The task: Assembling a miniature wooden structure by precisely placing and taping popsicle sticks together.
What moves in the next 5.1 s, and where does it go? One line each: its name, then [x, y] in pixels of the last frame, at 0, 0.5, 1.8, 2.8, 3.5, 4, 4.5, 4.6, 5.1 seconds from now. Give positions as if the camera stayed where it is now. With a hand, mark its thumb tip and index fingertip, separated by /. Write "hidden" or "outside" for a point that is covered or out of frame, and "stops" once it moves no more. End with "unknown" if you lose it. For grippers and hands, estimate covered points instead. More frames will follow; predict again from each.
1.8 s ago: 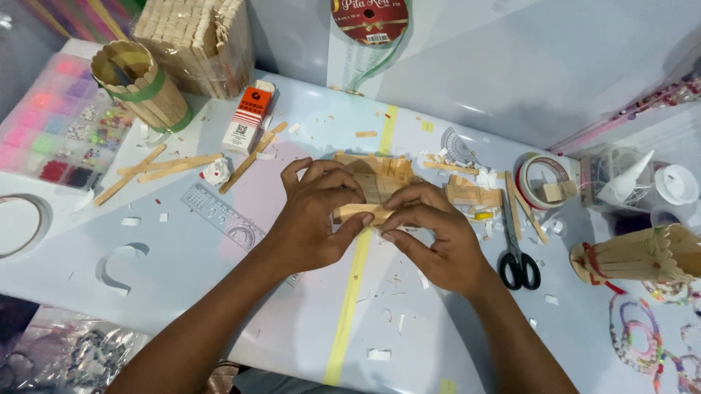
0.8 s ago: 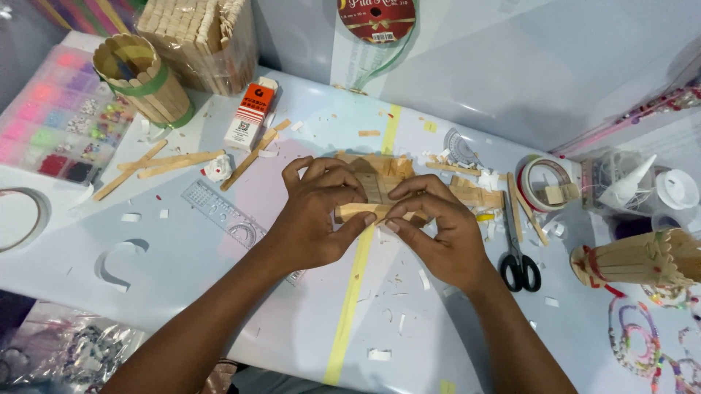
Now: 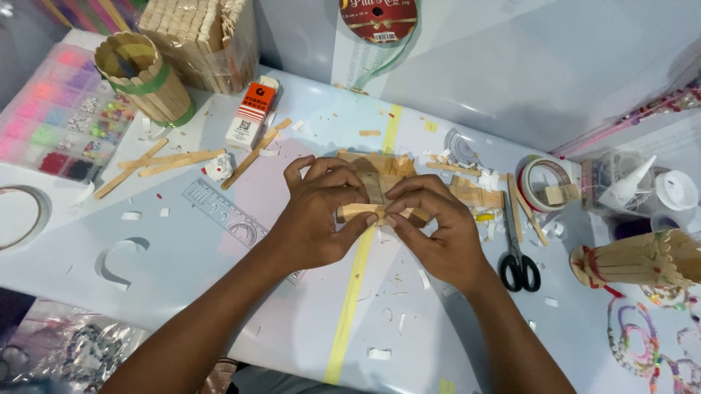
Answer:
square popsicle-stick tray: [376, 188] [376, 189] [377, 190] [378, 188] [378, 189] [381, 189] [385, 189] [387, 190] [408, 193]
left hand: [374, 215]/[368, 216] [375, 216]/[368, 216] [375, 218]/[369, 217] [376, 216]/[372, 216] [377, 218]/[371, 217] [374, 220]/[372, 219] [374, 222]/[369, 223] [374, 220]/[369, 222] [383, 232]/[377, 232]
right hand: [389, 216]/[388, 211] [389, 214]/[387, 210] [401, 206]/[390, 198] [387, 216]/[386, 203] [389, 218]/[385, 206] [389, 224]/[386, 188] [414, 216]/[414, 177] [428, 202]/[430, 179] [421, 197]/[436, 181]

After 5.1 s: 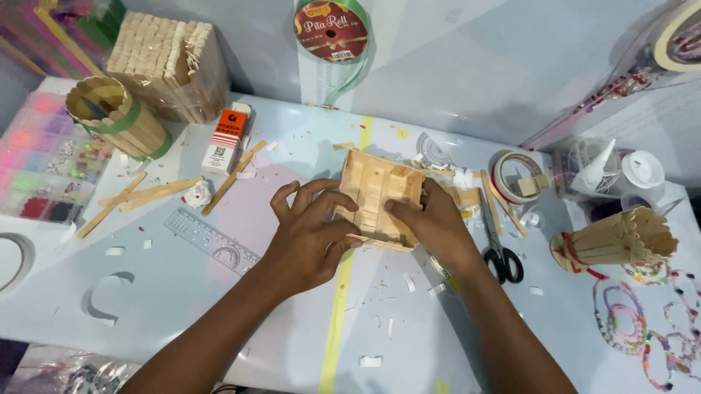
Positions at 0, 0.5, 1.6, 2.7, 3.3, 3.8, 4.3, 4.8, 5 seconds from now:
square popsicle-stick tray: [380, 200] [374, 201] [379, 193] [373, 197] [404, 175] [394, 193] [349, 235] [368, 208] [391, 192]
left hand: [359, 240]/[353, 241] [365, 242]/[357, 240] [358, 233]/[352, 231] [360, 237]/[354, 242] [325, 216]/[305, 193] [353, 233]/[355, 205] [346, 225]/[342, 202] [351, 223]/[347, 215] [348, 228]/[344, 228]
right hand: [393, 202]/[408, 185] [389, 203]/[410, 178] [390, 194]/[414, 172] [384, 195]/[408, 174] [423, 186]/[466, 156] [403, 206]/[449, 181] [359, 232]/[391, 199] [372, 218]/[402, 183] [392, 211]/[418, 185]

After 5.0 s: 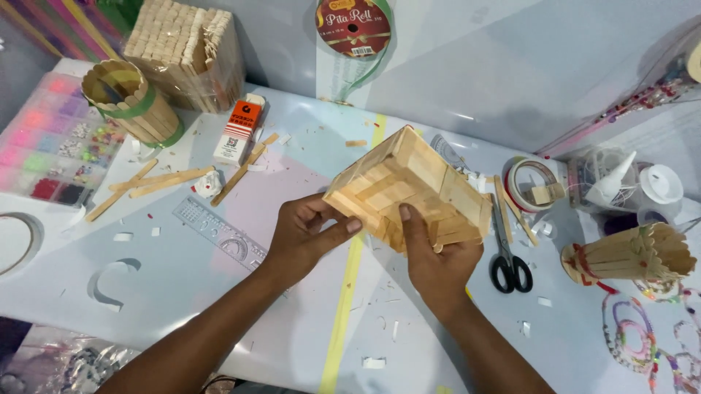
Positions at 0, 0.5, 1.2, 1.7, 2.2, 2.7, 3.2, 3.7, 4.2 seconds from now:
square popsicle-stick tray: [407, 192] [389, 221] [410, 185] [394, 177] [384, 174] [387, 176] [383, 175] [389, 178] [378, 176]
left hand: [362, 226]/[357, 226] [358, 229]/[351, 233] [368, 229]/[363, 227] [356, 213]/[345, 225] [359, 211]/[351, 223] [362, 217]/[353, 228] [363, 215]/[352, 225] [366, 218]/[352, 227] [366, 216]/[359, 195]
right hand: [407, 212]/[436, 187] [390, 222]/[422, 190] [392, 210]/[423, 181] [391, 198]/[410, 163] [356, 222]/[365, 219] [357, 218]/[363, 227] [362, 219]/[363, 229] [363, 224]/[361, 234] [369, 222]/[370, 226]

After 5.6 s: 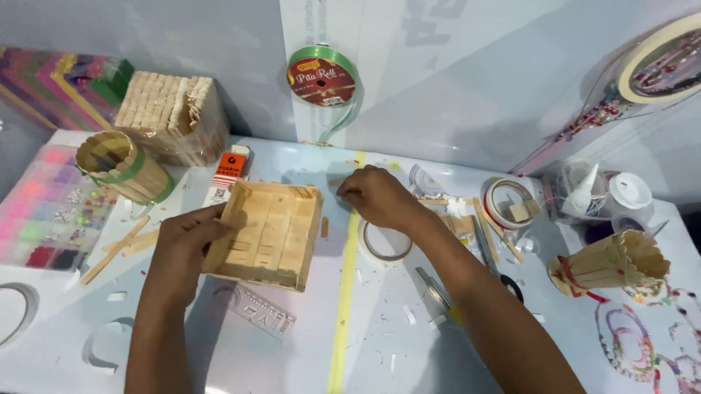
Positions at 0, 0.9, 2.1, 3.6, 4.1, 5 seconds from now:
square popsicle-stick tray: [265, 234] [300, 241] [332, 245] stops
short cut popsicle-stick piece: hidden [366, 177] [402, 264] [413, 246] [408, 250] [395, 227]
left hand: [235, 226]/[245, 205] [266, 235]/[268, 214] [387, 260]/[387, 270] [367, 247]/[379, 258] [387, 257]/[394, 246] [383, 275]/[388, 267]
right hand: [349, 196]/[345, 197] [373, 183]/[375, 179] [409, 274]/[424, 248] [431, 252]/[424, 256] [425, 251]/[417, 255] [405, 236]/[406, 234]

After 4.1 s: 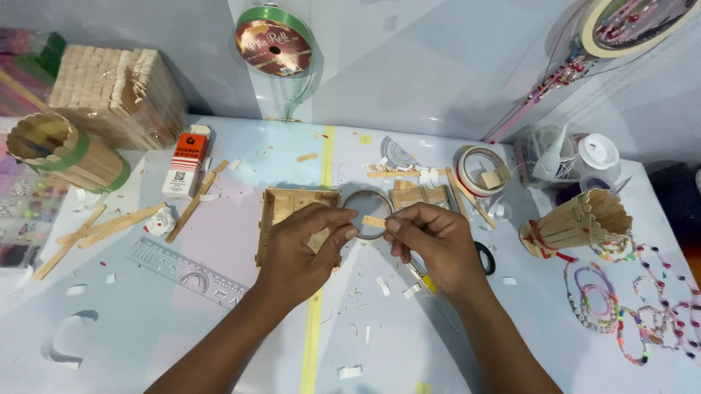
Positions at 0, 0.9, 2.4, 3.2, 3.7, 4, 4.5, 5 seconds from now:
short cut popsicle-stick piece: [375, 222] [365, 201] [350, 228] [345, 235] [348, 245] [350, 248] [350, 245] [354, 249]
left hand: [350, 230]/[357, 218] [352, 250]/[357, 241] [347, 241]/[352, 229] [344, 240]/[351, 225] [346, 247]/[356, 238] [347, 250]/[356, 240] [348, 249]/[355, 236] [356, 254]/[360, 242]
right hand: [392, 222]/[384, 227] [375, 210]/[376, 208] [361, 242]/[350, 238] [357, 244]/[350, 239] [361, 249]/[355, 253] [369, 240]/[360, 243] [362, 247]/[358, 245] [366, 250]/[367, 250]

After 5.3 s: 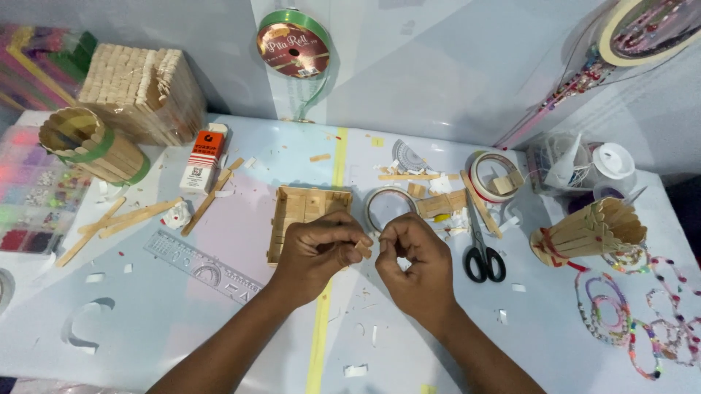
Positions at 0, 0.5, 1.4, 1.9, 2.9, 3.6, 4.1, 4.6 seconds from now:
short cut popsicle-stick piece: [364, 250] [354, 239] [372, 226] [363, 234] [375, 229] [366, 226] [366, 233] [364, 227]
left hand: [365, 250]/[371, 241] [351, 239]/[360, 232] [368, 239]/[370, 235] [353, 248]/[361, 246] [358, 234]/[362, 240] [357, 235]/[357, 245] [360, 239]/[359, 245] [353, 235]/[355, 244]
right hand: [388, 241]/[387, 245] [376, 247]/[365, 237] [378, 238]/[375, 243] [383, 230]/[368, 215] [385, 228]/[382, 217] [371, 233]/[370, 239] [377, 234]/[370, 236] [377, 236]/[370, 227]

